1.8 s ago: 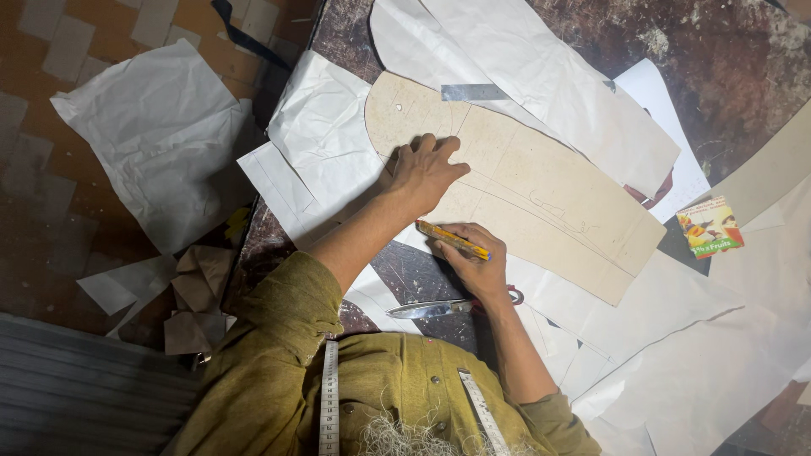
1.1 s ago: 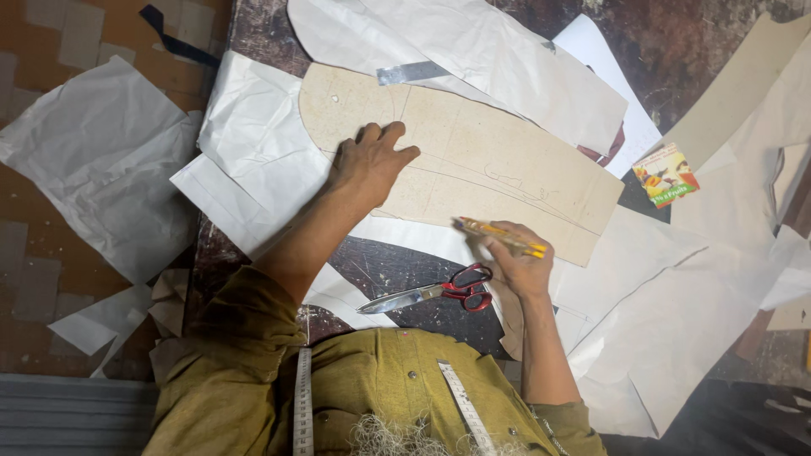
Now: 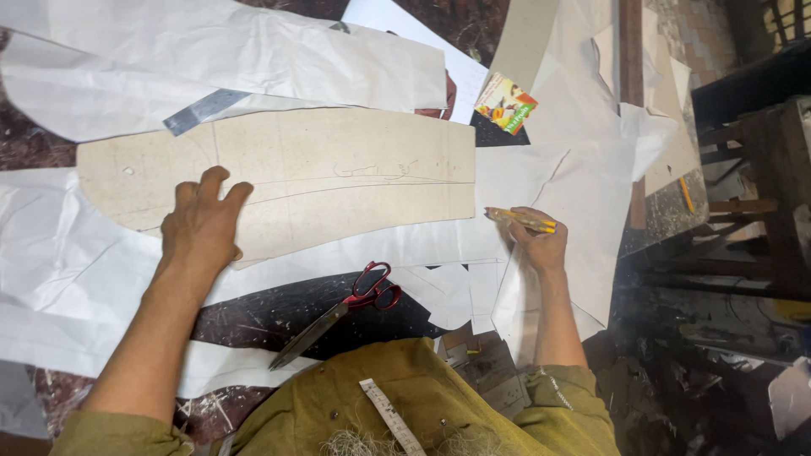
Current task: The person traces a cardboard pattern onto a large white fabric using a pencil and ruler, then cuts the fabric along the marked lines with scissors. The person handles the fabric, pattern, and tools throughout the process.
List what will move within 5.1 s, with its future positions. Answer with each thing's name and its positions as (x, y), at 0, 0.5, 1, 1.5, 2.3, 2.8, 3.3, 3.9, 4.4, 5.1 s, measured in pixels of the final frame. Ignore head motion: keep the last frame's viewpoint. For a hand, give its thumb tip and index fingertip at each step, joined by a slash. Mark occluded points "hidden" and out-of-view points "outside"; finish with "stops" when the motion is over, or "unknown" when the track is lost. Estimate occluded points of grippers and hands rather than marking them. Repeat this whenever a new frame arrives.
bunch of yellow pencils: (521, 220) (499, 200) (508, 228) (472, 215) (560, 175) (502, 248) (454, 235) (455, 231) (457, 231) (319, 281)
beige cardboard sleeve pattern: (285, 180) (285, 180) (285, 180) (285, 180) (433, 135) (418, 119) stops
steel ruler: (205, 111) (205, 111) (205, 111) (232, 166) (271, 248) (394, 245) (354, 239) (359, 239) (356, 239) (377, 236)
white cut fabric piece with notched end: (253, 53) (253, 53) (253, 53) (253, 53) (343, 51) (381, 22) stops
white cut fabric piece with rounded end: (91, 91) (91, 91) (91, 91) (91, 91) (202, 101) (268, 84) stops
left hand: (231, 256)/(249, 189) (236, 258)/(253, 191) (220, 236)/(241, 203) (209, 99)/(202, 71) (285, 326)/(256, 309) (376, 282)/(371, 255) (288, 296)/(272, 287) (288, 290)/(284, 283) (298, 309)/(309, 267) (308, 281)/(281, 272)
right hand: (505, 217)/(510, 205) (490, 196)/(500, 184) (499, 226)/(495, 215) (441, 226)/(479, 204) (535, 170)/(529, 164) (489, 252)/(490, 230) (440, 243)/(441, 226) (442, 238)/(441, 222) (448, 234)/(446, 219) (328, 287)/(320, 274)

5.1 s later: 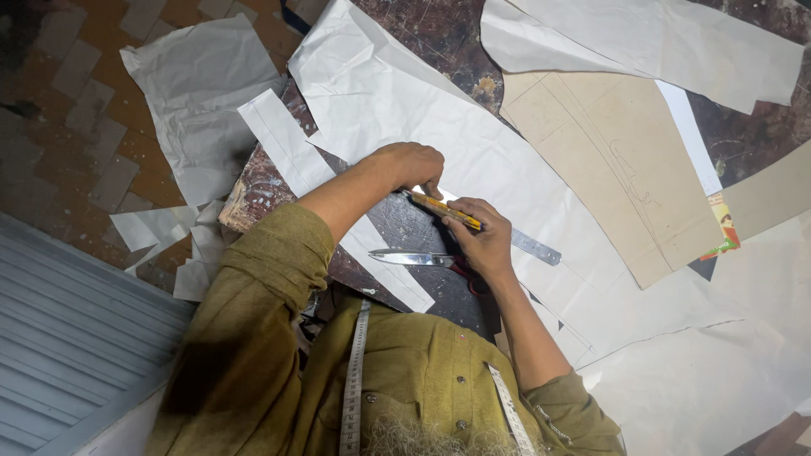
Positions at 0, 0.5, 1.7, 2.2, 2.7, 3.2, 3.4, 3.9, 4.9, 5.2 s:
bunch of yellow pencils: (446, 210) (442, 210) (667, 363) (647, 347) (558, 276) (588, 300) (656, 357) (638, 343) (445, 182) (441, 179)
steel ruler: (501, 232) (497, 229) (544, 261) (555, 264) (555, 267) (552, 264) (555, 265) (561, 260) (398, 129) (398, 129)
left hand: (436, 206)/(423, 185) (431, 203)/(419, 186) (555, 324)/(566, 283) (558, 296)/(576, 266) (512, 242)/(521, 236) (507, 241)/(521, 237) (508, 239)/(521, 233) (498, 236)/(500, 235) (343, 176)/(341, 164) (342, 177)/(341, 164)
right hand: (448, 220)/(451, 206) (452, 220)/(451, 206) (691, 373)/(671, 363) (663, 353)/(652, 340) (558, 280)/(561, 271) (587, 305)/(590, 297) (657, 359)/(662, 351) (637, 345)/(648, 342) (436, 187)/(442, 172) (432, 184)/(438, 168)

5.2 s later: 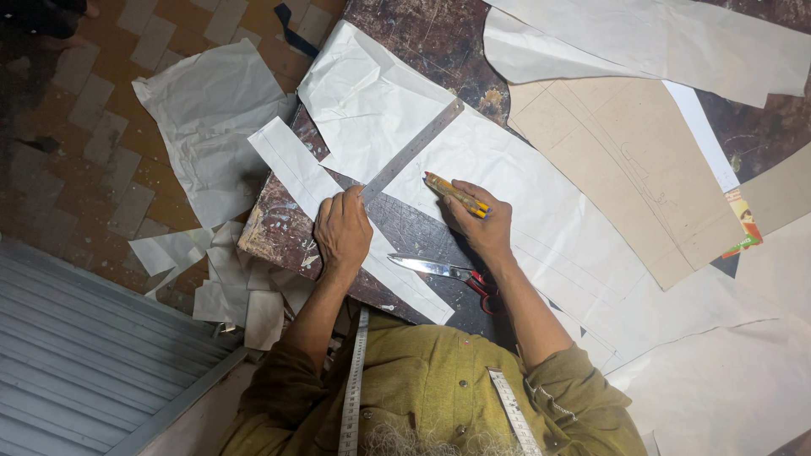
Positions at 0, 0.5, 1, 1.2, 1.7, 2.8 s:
bunch of yellow pencils: (456, 195) (454, 194) (452, 182) (454, 193) (454, 188) outside
steel ruler: (412, 149) (412, 151) (413, 151) (414, 151) (416, 151) (441, 116)
left hand: (360, 199)/(358, 187) (361, 199)/(358, 188) (362, 200)/(359, 188) (362, 199)/(360, 188) (362, 200)/(361, 187) (403, 170)/(395, 156)
right hand: (448, 200)/(453, 185) (446, 199)/(451, 182) (442, 190)/(448, 171) (443, 200)/(448, 182) (446, 197)/(450, 177) (794, 283)/(793, 286)

